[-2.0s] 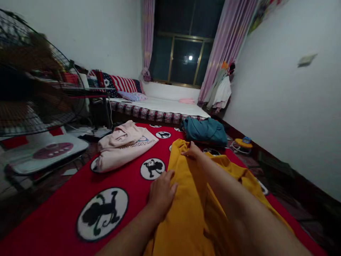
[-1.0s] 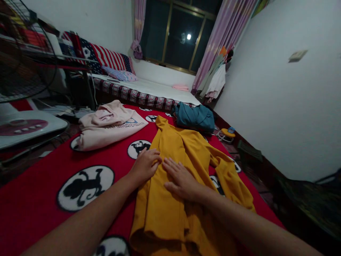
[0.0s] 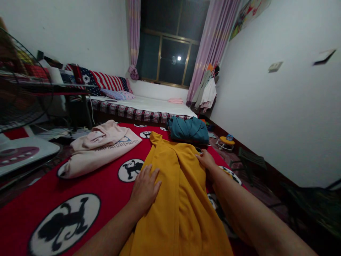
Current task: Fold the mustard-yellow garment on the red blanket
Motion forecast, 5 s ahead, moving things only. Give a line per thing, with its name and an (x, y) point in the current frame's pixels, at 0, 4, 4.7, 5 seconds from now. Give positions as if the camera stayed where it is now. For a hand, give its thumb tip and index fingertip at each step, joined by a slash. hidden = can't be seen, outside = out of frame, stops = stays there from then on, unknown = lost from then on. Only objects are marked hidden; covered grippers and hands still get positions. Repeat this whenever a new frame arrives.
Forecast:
mustard-yellow long-sleeved garment: (178, 193) (186, 183) (175, 188) (177, 193)
left hand: (158, 180)/(158, 170) (177, 147)/(175, 143) (169, 159)/(169, 157) (177, 171)/(181, 170)
right hand: (196, 155)/(199, 151) (165, 216)/(158, 192) (174, 157)/(173, 155) (178, 152)/(177, 149)

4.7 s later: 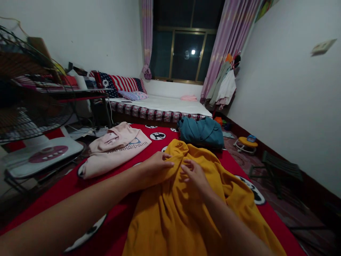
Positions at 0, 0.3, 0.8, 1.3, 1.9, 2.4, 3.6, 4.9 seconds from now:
mustard-yellow long-sleeved garment: (181, 199) (184, 203) (193, 210) (188, 218) (183, 212) (188, 210) (188, 193) (189, 201)
left hand: (176, 166)/(177, 163) (184, 181)/(188, 179) (171, 252)/(173, 247) outside outside unknown
right hand: (181, 165)/(181, 161) (186, 158)/(186, 153) (167, 198)/(160, 187) (242, 180)/(242, 164) outside outside (190, 148)/(190, 147) (192, 150)/(193, 151)

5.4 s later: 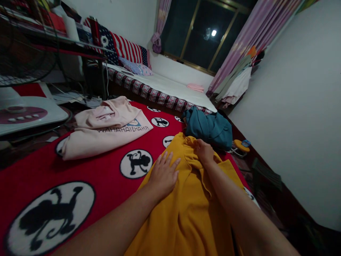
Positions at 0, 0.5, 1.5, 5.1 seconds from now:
mustard-yellow long-sleeved garment: (186, 199) (187, 204) (192, 221) (195, 191)
left hand: (178, 171)/(180, 159) (177, 171)/(181, 162) (177, 172)/(181, 163) (190, 136)/(187, 136)
right hand: (197, 146)/(195, 143) (190, 161)/(188, 152) outside (181, 205)/(174, 200)

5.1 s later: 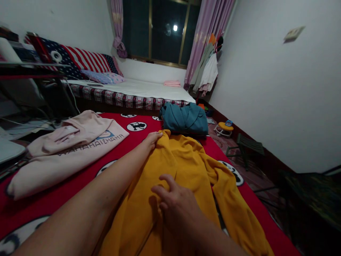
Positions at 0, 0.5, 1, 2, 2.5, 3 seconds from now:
mustard-yellow long-sleeved garment: (178, 181) (167, 196) (171, 208) (162, 230) (169, 203) (170, 201)
left hand: (166, 131)/(164, 132) (166, 141)/(164, 134) (138, 198)/(150, 188) outside (152, 190)/(156, 175) (154, 165)/(160, 161)
right hand: (164, 200)/(155, 197) (179, 186)/(170, 178) (172, 224)/(160, 216) (179, 227)/(174, 237) (172, 161)/(177, 160) (178, 163)/(173, 155)

